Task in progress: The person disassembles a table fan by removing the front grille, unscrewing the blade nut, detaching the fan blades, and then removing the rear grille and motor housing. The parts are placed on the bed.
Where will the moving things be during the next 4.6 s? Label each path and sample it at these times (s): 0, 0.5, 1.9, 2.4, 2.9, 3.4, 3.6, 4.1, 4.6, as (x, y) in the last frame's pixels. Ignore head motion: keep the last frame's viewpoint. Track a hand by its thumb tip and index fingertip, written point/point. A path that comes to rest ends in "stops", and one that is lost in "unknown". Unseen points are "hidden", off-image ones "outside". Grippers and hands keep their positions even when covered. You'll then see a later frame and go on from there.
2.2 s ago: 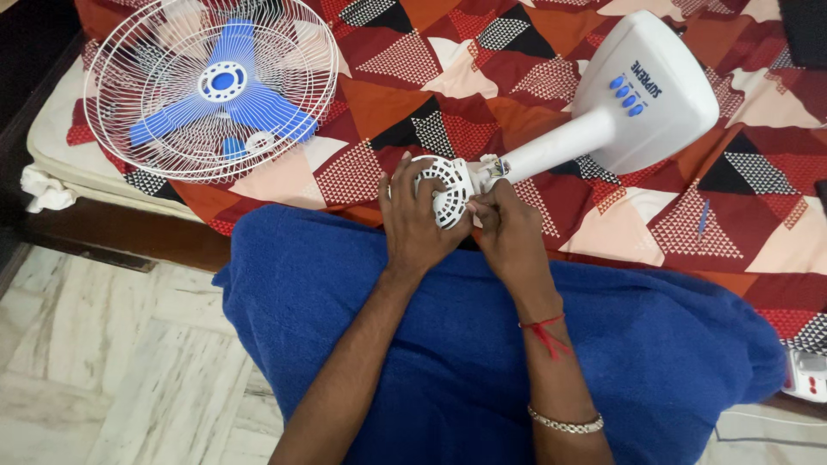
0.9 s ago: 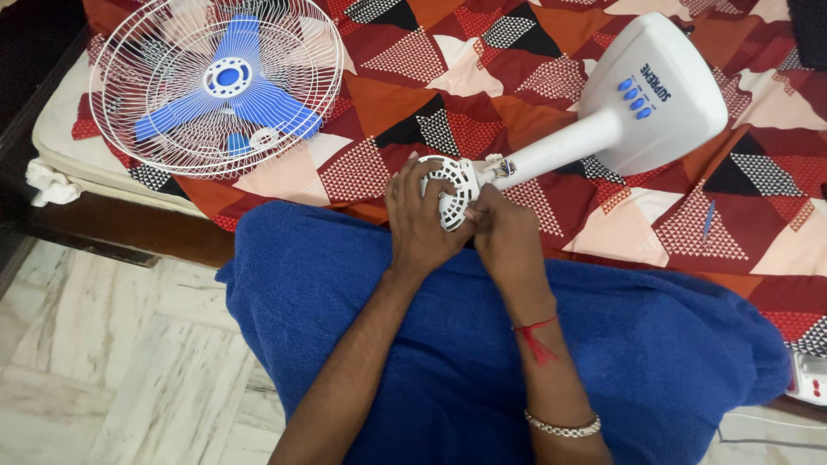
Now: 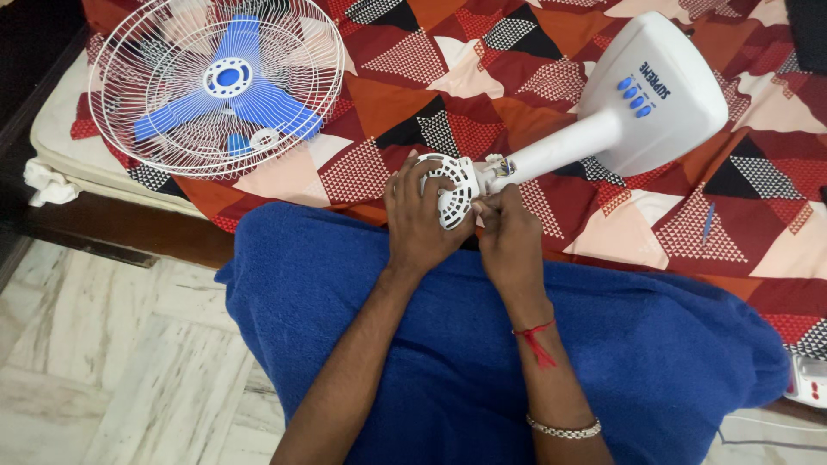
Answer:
left hand: (471, 209)/(449, 184) (470, 209)/(448, 185) (469, 209)/(449, 186) (471, 211)/(450, 186) (472, 214)/(453, 197) (465, 221)/(457, 202) (469, 221)/(456, 195) (475, 214)/(440, 158) (473, 214)/(440, 160)
right hand: (481, 200)/(488, 203) (485, 203)/(496, 208) (491, 196)/(503, 205) (512, 189)/(524, 199) (490, 204)/(503, 206) (484, 213)/(494, 214) (486, 212)/(493, 212) (480, 224)/(478, 216) (486, 198)/(496, 199)

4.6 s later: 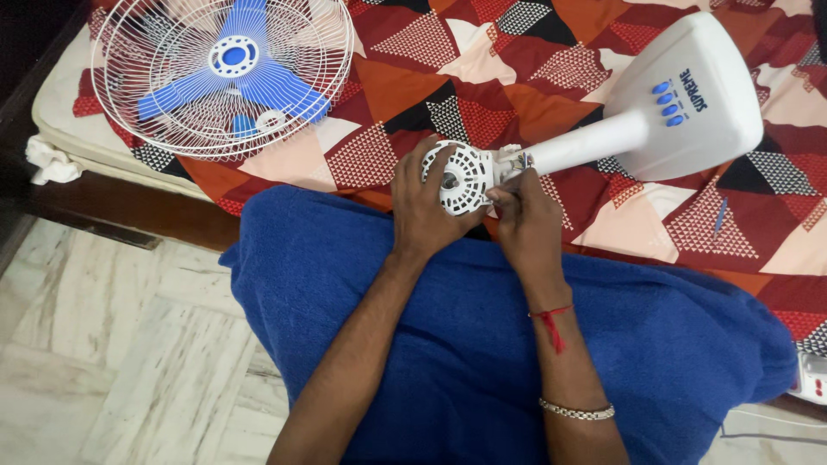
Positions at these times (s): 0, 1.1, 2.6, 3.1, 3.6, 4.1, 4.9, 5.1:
left hand: (482, 202)/(450, 147) (484, 203)/(453, 146) (483, 205)/(452, 146) (484, 204)/(451, 145) (483, 204)/(450, 145) (481, 205)/(448, 146) (472, 198)/(448, 145) (462, 188)/(449, 143)
right hand: (496, 186)/(507, 187) (497, 186)/(508, 192) (485, 178)/(502, 175) (500, 188)/(512, 190) (495, 196)/(503, 196) (483, 205)/(484, 195) (468, 209)/(462, 189) (456, 210)/(451, 191)

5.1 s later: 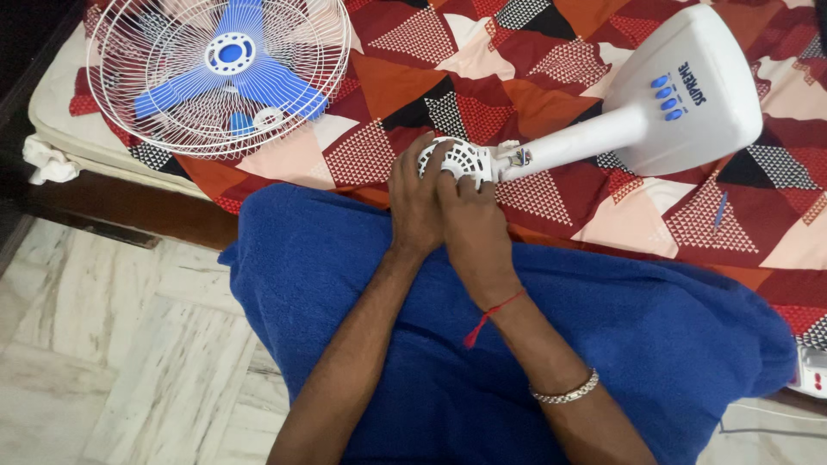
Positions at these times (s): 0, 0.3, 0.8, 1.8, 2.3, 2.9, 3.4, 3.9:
blue screwdriver: hidden hidden hidden (519, 160) (535, 166) (525, 174) (516, 177) (515, 179)
left hand: (461, 185)/(447, 141) (466, 194)/(444, 143) (466, 193)/(443, 139) (484, 207)/(447, 146) (473, 188)/(439, 141) stops
right hand: (455, 207)/(450, 189) (464, 232)/(460, 208) (472, 209)/(468, 199) (540, 148)/(537, 144) (536, 160)/(545, 154) (516, 164)/(530, 168) (503, 168)/(509, 160) (499, 171)/(499, 164)

